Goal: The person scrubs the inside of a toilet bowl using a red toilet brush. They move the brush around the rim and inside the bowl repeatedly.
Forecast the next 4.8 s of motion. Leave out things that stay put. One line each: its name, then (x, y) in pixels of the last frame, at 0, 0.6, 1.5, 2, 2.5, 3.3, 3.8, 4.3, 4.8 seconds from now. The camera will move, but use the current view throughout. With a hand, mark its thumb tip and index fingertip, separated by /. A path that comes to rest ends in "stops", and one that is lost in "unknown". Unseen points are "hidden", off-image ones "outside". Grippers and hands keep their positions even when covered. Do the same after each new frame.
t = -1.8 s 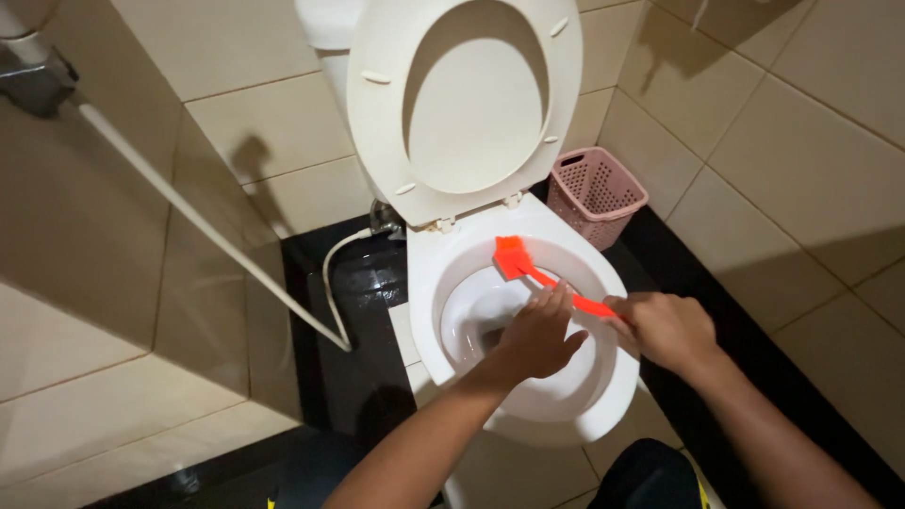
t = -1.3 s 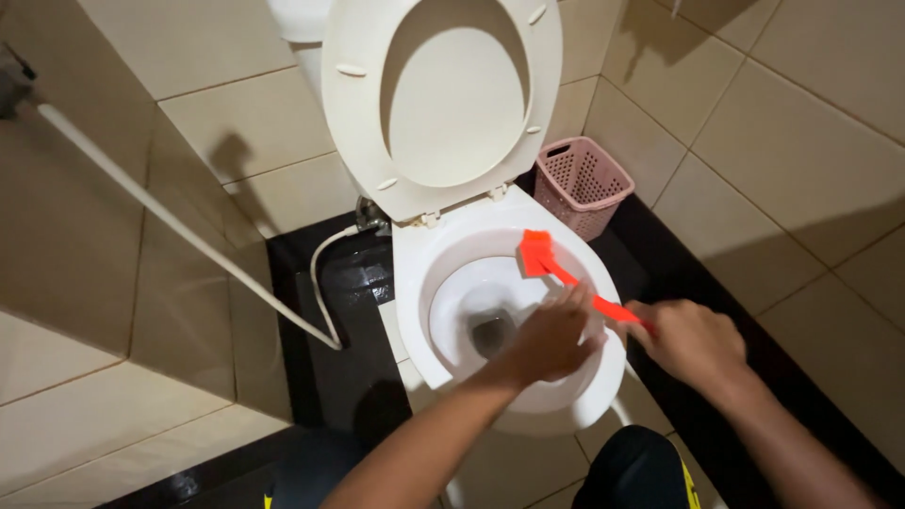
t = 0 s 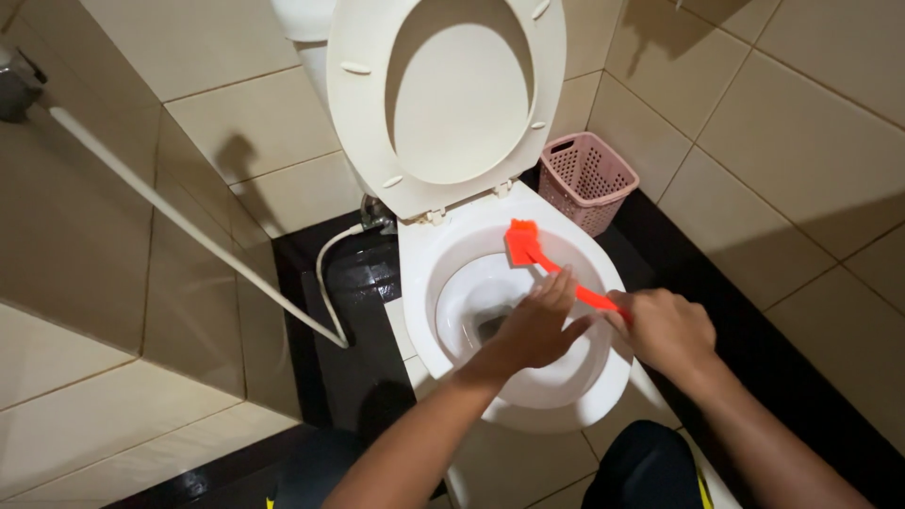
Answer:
red toilet brush: (554, 270) (573, 291) (518, 271) (497, 278) (556, 272) (512, 286) (568, 277) (539, 276) (588, 285)
left hand: (592, 320)/(571, 278) (610, 348)/(591, 305) (569, 335)/(542, 286) (547, 336)/(521, 289) (598, 335)/(576, 286) (556, 343)/(534, 296) (614, 349)/(591, 294) (593, 340)/(561, 293) (633, 363)/(603, 307)
right hand: (602, 319)/(611, 310) (626, 341)/(633, 335) (584, 303)/(584, 286) (559, 302)/(560, 284) (618, 309)/(622, 292) (571, 312)/(570, 296) (626, 319)/(638, 306) (599, 312)/(604, 298) (634, 334)/(654, 332)

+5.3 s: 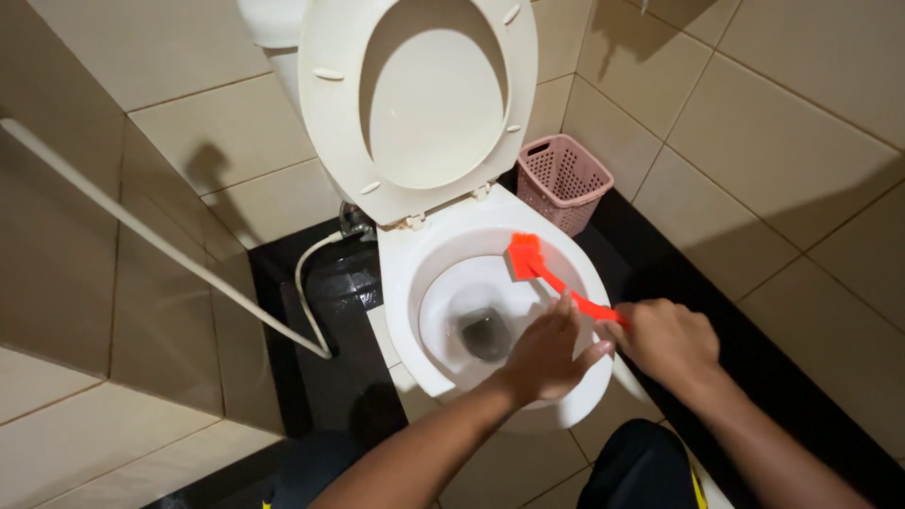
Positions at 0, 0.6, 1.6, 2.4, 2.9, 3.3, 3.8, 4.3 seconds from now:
red toilet brush: (559, 286) (553, 287) (541, 280) (534, 274) stops
left hand: (606, 349)/(571, 304) (595, 346)/(567, 303) (585, 335)/(556, 295) (578, 331)/(549, 287) stops
right hand: (603, 331)/(619, 326) (600, 328)/(610, 318) (589, 321)/(602, 312) (581, 316)/(595, 309) (579, 315)/(593, 305) (580, 313)/(596, 305) stops

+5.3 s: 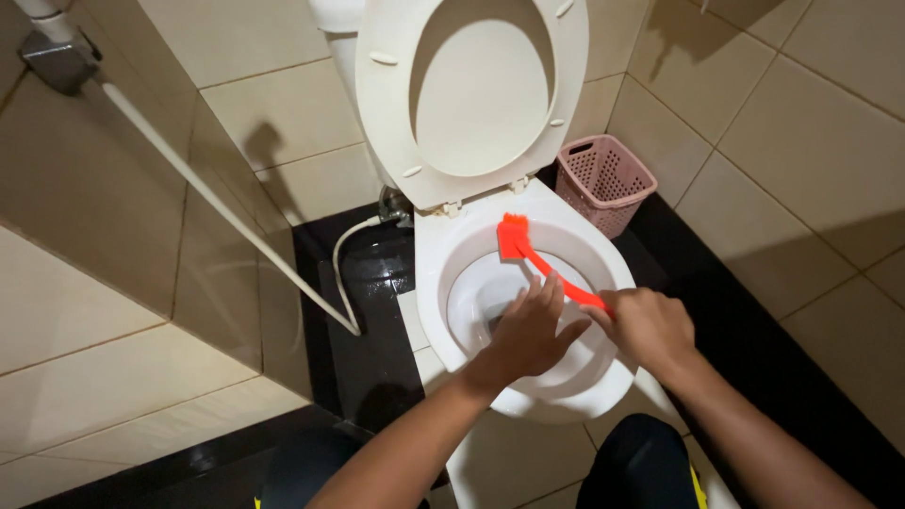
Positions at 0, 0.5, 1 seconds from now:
red toilet brush: (546, 269) (535, 257) (527, 253)
left hand: (586, 327)/(556, 279) (574, 303)/(545, 254) (570, 298)/(541, 252)
right hand: (586, 312)/(603, 311) (572, 289)/(579, 290) (569, 290)/(582, 313)

